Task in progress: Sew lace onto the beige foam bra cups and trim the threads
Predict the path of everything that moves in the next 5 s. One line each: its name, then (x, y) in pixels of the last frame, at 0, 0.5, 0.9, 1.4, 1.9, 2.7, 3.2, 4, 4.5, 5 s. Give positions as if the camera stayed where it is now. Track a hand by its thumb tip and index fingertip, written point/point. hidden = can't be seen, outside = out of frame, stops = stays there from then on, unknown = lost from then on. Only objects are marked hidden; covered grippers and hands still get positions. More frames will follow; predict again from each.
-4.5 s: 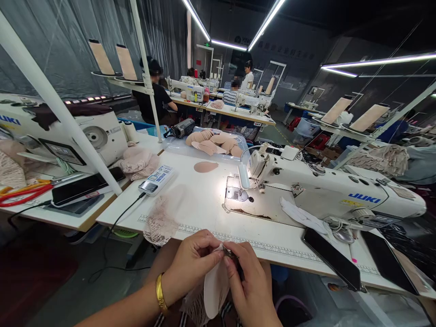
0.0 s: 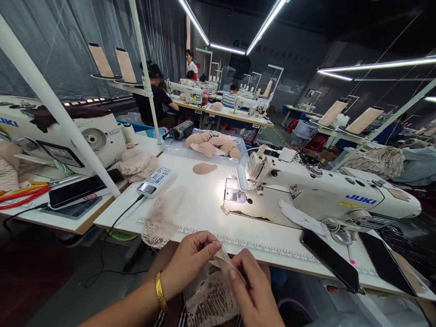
beige foam bra cup: (225, 267) (248, 266) (223, 265) (244, 269) (227, 252) (228, 253) (229, 253) (219, 265) (217, 259) (213, 263)
beige lace and mesh piece: (211, 297) (191, 279) (199, 276) (194, 286) (201, 278) (203, 279) (203, 280) (193, 279) (198, 272) (195, 271)
small dark thread snips: (242, 271) (273, 247) (244, 256) (252, 252) (239, 254) (230, 251) (231, 251) (241, 244) (226, 244) (223, 245)
left hand: (223, 244)/(217, 252) (226, 256)/(212, 268) (222, 245)/(214, 258) (227, 256)/(215, 269) (223, 240)/(214, 254) (226, 243)/(218, 256) (226, 243)/(220, 257) (217, 238)/(212, 250) (219, 238)/(215, 252) (223, 242)/(214, 258)
right hand: (234, 266)/(234, 278) (263, 240)/(260, 250) (230, 262)/(230, 256) (240, 245)/(245, 265) (238, 259)/(233, 244) (237, 261)/(229, 246) (238, 260)/(231, 249) (233, 242)/(233, 231) (228, 249)/(223, 241) (228, 249)/(221, 249)

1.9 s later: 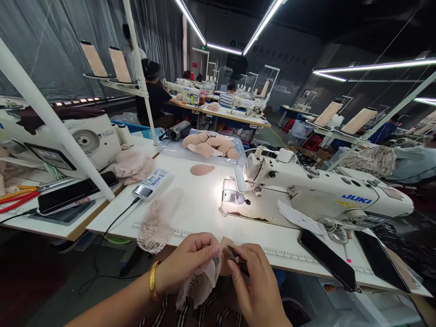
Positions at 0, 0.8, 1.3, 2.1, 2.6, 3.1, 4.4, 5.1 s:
beige foam bra cup: (226, 257) (227, 258) (228, 258) (218, 270) (216, 265) (211, 268) hidden hidden
beige lace and mesh piece: (199, 285) (202, 286) (201, 287) (192, 286) (196, 279) (194, 278) (155, 240) (217, 278)
small dark thread snips: (238, 259) (229, 256) (230, 256) (240, 248) (225, 248) (222, 249) (202, 170) hidden
left hand: (222, 244)/(213, 259) (225, 248)/(216, 261) (225, 248)/(219, 262) (215, 243)/(211, 255) (218, 243)/(214, 257) (222, 247)/(212, 264) (162, 220)/(167, 232) (215, 270)/(212, 255)
right hand: (237, 264)/(232, 248) (236, 266)/(228, 250) (237, 265)/(230, 254) (232, 246)/(232, 235) (227, 254)/(222, 245) (227, 253)/(220, 253) (194, 169)/(197, 167) (226, 234)/(230, 242)

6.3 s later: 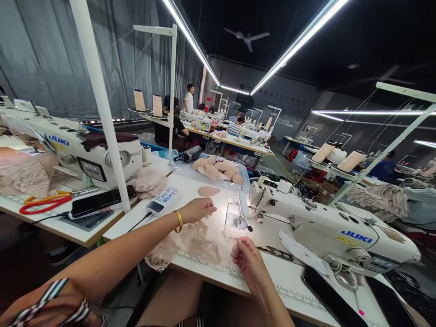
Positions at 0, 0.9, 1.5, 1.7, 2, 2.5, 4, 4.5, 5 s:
beige foam bra cup: hidden (221, 225) (228, 241) (228, 217) (227, 221) (231, 224) stops
beige lace and mesh piece: (204, 242) (212, 239) (219, 250) (222, 218) (213, 211) (216, 212) (219, 208) stops
left hand: (217, 208)/(214, 211) (218, 210)/(216, 216) (226, 241)/(224, 234) (221, 216)/(219, 222) (223, 226)/(223, 231) (225, 227)/(224, 231) (235, 224)/(237, 226) (235, 223)/(237, 224) unknown
right hand: (238, 239)/(239, 246) (252, 227)/(239, 233) (244, 241)/(239, 243) (244, 230)/(234, 230) (241, 230)/(233, 233) (247, 231)/(243, 234) (247, 228)/(243, 231) (248, 230)/(241, 227) (248, 229)/(241, 228)

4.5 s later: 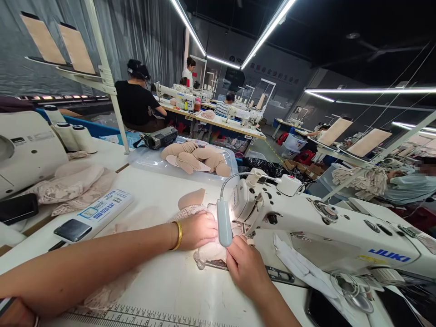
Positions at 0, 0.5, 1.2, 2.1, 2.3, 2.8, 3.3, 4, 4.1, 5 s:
beige foam bra cup: (211, 241) (210, 240) (196, 256) (202, 314) (204, 312) (215, 280) (221, 266) (224, 266) (224, 266) (218, 253)
beige lace and mesh piece: (193, 218) (194, 217) (182, 234) (192, 308) (195, 306) outside (226, 300) (232, 295) (231, 295) (221, 277)
right hand: (233, 250)/(223, 247) (232, 250)/(222, 248) (211, 259)/(215, 243) (219, 309)/(233, 269) (217, 310)/(235, 267) (226, 265)/(220, 275) (235, 256)/(222, 257) (240, 252)/(221, 243) (240, 252)/(221, 243) (241, 257)/(230, 268)

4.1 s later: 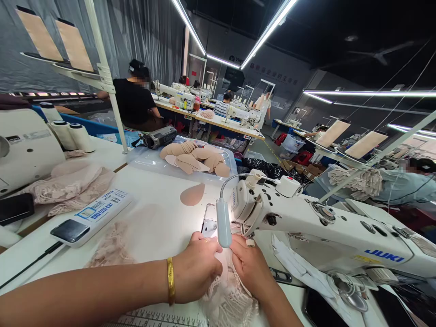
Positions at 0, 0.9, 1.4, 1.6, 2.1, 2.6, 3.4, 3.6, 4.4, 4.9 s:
beige foam bra cup: (223, 266) (217, 253) (217, 248) (216, 243) (216, 242) (214, 237) (216, 243) stops
beige lace and mesh piece: (230, 295) (219, 277) (220, 270) (220, 264) (220, 262) (218, 252) stops
left hand: (208, 275)/(203, 284) (201, 254)/(203, 261) (207, 246)/(205, 251) (206, 240)/(207, 245) (198, 242)/(203, 248) (206, 279)/(210, 250) (194, 243)/(204, 252) (196, 240)/(207, 249) (200, 240)/(207, 246) (200, 241)/(207, 248)
right hand: (239, 253)/(220, 243) (240, 257)/(228, 268) (244, 254)/(226, 244) (244, 247)/(230, 237) (243, 248)/(232, 240) (240, 246)/(230, 251) (231, 249)/(221, 247) (232, 248)/(222, 239) (238, 243)/(232, 237) (238, 245)/(232, 239)

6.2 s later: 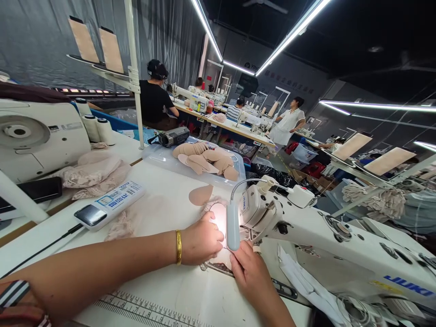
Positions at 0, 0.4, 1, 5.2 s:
beige foam bra cup: (219, 226) (218, 213) stops
left hand: (215, 247)/(209, 252) (214, 233)/(212, 236) (119, 309)/(130, 288) (221, 169)/(223, 177)
right hand: (235, 255)/(228, 258) (235, 253)/(228, 249) (212, 280)/(206, 270) unknown

